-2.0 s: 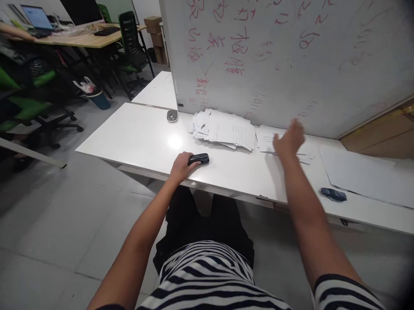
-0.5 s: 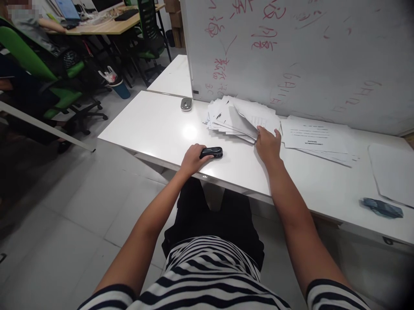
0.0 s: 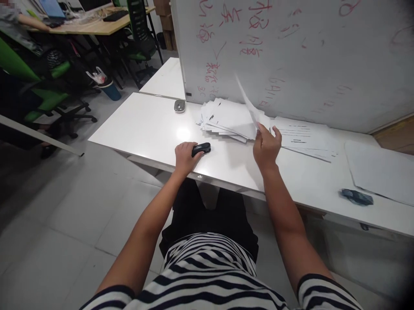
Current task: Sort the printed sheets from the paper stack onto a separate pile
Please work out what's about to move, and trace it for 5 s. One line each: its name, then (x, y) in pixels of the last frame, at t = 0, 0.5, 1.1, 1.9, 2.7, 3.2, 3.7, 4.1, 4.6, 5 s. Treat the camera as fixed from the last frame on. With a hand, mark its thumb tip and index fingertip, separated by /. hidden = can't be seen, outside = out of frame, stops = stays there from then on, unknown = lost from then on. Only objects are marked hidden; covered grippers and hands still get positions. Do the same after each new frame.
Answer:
black stapler: (200, 149) (197, 153) (197, 153) (197, 153) (197, 153) (205, 154) (210, 158) (211, 161) stops
sheets printed with a table: (254, 110) (251, 150) (249, 154) (246, 184) (248, 166) (252, 177) (245, 180) (233, 177) (235, 176) (243, 175)
left hand: (203, 152)/(198, 145) (239, 154)/(236, 142) (236, 152)/(234, 144) (226, 164)/(236, 159) (223, 163)/(224, 157) (209, 155)/(207, 150) (215, 161)/(213, 155) (220, 150)/(219, 145) (230, 151)/(227, 141) (213, 152)/(213, 148)
right hand: (260, 132)/(256, 125) (267, 161)/(265, 154) (262, 168)/(265, 162) (268, 184)/(265, 176) (264, 173)/(261, 169) (272, 181)/(270, 177) (266, 179)/(265, 177) (251, 175)/(249, 173) (252, 175)/(251, 174) (263, 177)/(261, 176)

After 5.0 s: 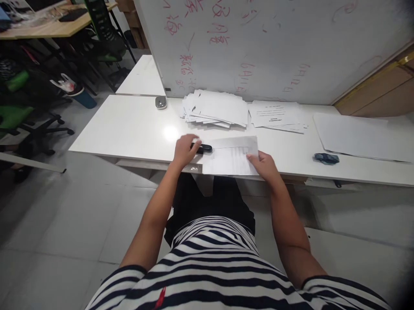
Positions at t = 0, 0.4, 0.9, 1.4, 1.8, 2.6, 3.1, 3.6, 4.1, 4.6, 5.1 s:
black stapler: (201, 149) (200, 148) (199, 146) (201, 146) (200, 144) (200, 144) (200, 145) (199, 145) (198, 145) (198, 145) (192, 142)
sheets printed with a table: (230, 156) (253, 148) (283, 112) (280, 117) stops
left hand: (200, 140)/(200, 137) (200, 145)/(198, 144) (200, 144)/(197, 144) (199, 144)/(196, 144) (200, 143)/(196, 143) (200, 143)/(197, 143) (200, 143)/(196, 143) (199, 143)/(196, 143) (199, 143)/(196, 144) (199, 143)/(196, 143) (194, 140)/(189, 139)
right hand: (248, 155)/(247, 156) (270, 152)/(268, 151) (298, 109)/(306, 109) (226, 120)/(228, 112) (228, 119)/(228, 115) (227, 120)/(228, 115) (221, 117)/(228, 114) (202, 113)/(214, 114) (202, 115)/(213, 116) (202, 112)/(209, 113) (224, 111)/(224, 112)

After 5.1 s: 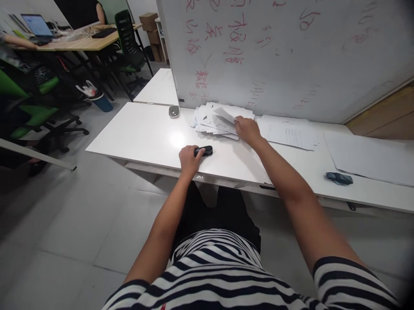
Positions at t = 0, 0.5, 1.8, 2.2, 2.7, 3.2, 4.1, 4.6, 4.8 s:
black stapler: (202, 152) (201, 153) (202, 151) (213, 158) stops
sheets printed with text and logos: (233, 117) (258, 144) (256, 183) (249, 181) (245, 182) (240, 175) (239, 174) (241, 174) (247, 174)
left hand: (203, 150)/(199, 148) (236, 151)/(233, 144) (209, 153)/(203, 143) (214, 160)/(212, 154) (216, 163)/(214, 156) (230, 143)/(222, 152) (209, 143)/(203, 154) stops
right hand: (235, 124)/(235, 125) (270, 149)/(267, 142) (269, 191)/(267, 188) (264, 186)/(262, 182) (260, 186)/(258, 180) (259, 177)/(258, 173) (260, 174)/(257, 174) (260, 174)/(258, 174) (271, 173)/(270, 176)

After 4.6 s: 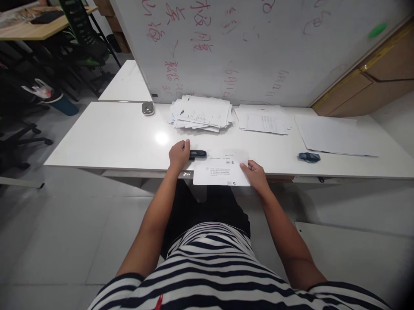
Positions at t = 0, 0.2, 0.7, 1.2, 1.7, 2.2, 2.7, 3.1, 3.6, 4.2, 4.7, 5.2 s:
sheets printed with text and logos: (221, 168) (228, 166) (265, 118) stops
white sheets with blank back: (208, 110) (208, 110) (208, 110) (208, 110) (208, 110) (208, 110) (208, 109) (208, 112) (210, 96) (232, 131) (248, 150) (247, 150)
left hand: (187, 140)/(183, 152) (187, 140)/(183, 152) (186, 140)/(184, 151) (186, 140)/(184, 151) (186, 140)/(183, 151) (186, 140)/(184, 151) (186, 140)/(184, 151) (186, 140)/(183, 151) (186, 140)/(184, 151) (209, 145)/(198, 130) (224, 156)/(219, 159) (227, 159)/(214, 136)
right hand: (241, 164)/(239, 164) (250, 161)/(250, 165) (282, 112)/(283, 110) (242, 126)/(246, 119) (237, 124)/(243, 114) (218, 127)/(217, 121) (222, 120)/(220, 123) (220, 126)/(221, 128) (225, 118)/(226, 117) (266, 136)/(261, 136) (280, 145)/(276, 145) (280, 149)/(274, 148)

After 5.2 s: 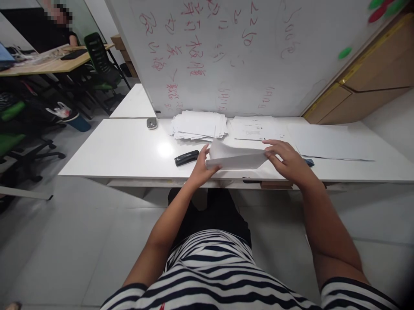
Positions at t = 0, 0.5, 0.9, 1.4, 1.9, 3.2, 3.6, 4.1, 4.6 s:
white sheets with blank back: (237, 156) (239, 154) (234, 157) (229, 175) (222, 171) (229, 171) (242, 168) (263, 131) (255, 128)
left hand: (221, 165)/(209, 145) (215, 162)/(212, 162) (215, 165)/(215, 166) (196, 159)/(192, 152) (194, 163)/(191, 157) stops
right hand: (267, 154)/(263, 153) (252, 161)/(255, 156) (246, 163)/(248, 159) (247, 175)/(246, 176) (239, 170)/(238, 169) (249, 164)/(248, 166) (265, 167)/(263, 169) (285, 132)/(283, 134) (246, 135)/(250, 132)

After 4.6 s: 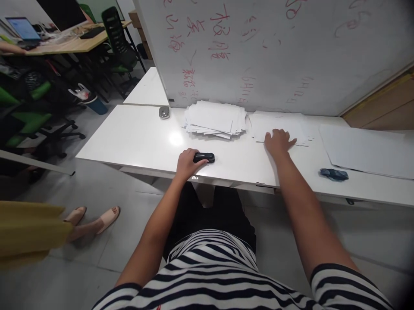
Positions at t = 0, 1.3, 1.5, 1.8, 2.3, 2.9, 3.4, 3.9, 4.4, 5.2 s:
black stapler: (202, 158) (202, 158) (202, 157) (203, 157) (203, 157) (192, 153) (187, 152) stops
plain white sheets: (221, 117) (222, 120) (222, 118) (222, 117) (222, 117) (227, 117) (246, 165) (241, 157) (234, 165) (236, 158)
left hand: (206, 161)/(199, 155) (206, 160)/(200, 155) (206, 160)/(199, 155) (206, 160)/(199, 154) (206, 160)/(199, 154) (197, 153)/(190, 148) (224, 166)/(220, 150) (218, 158)/(216, 154) (214, 164)/(213, 156) (209, 160)/(208, 152)
right hand: (267, 135)/(271, 131) (236, 132)/(233, 129) (229, 133)/(228, 129) (227, 135)/(227, 130) (228, 133)/(228, 130) (248, 134)/(243, 134) (279, 167)/(279, 165) (264, 162)/(265, 155) (252, 162)/(255, 156) (253, 167)/(252, 164)

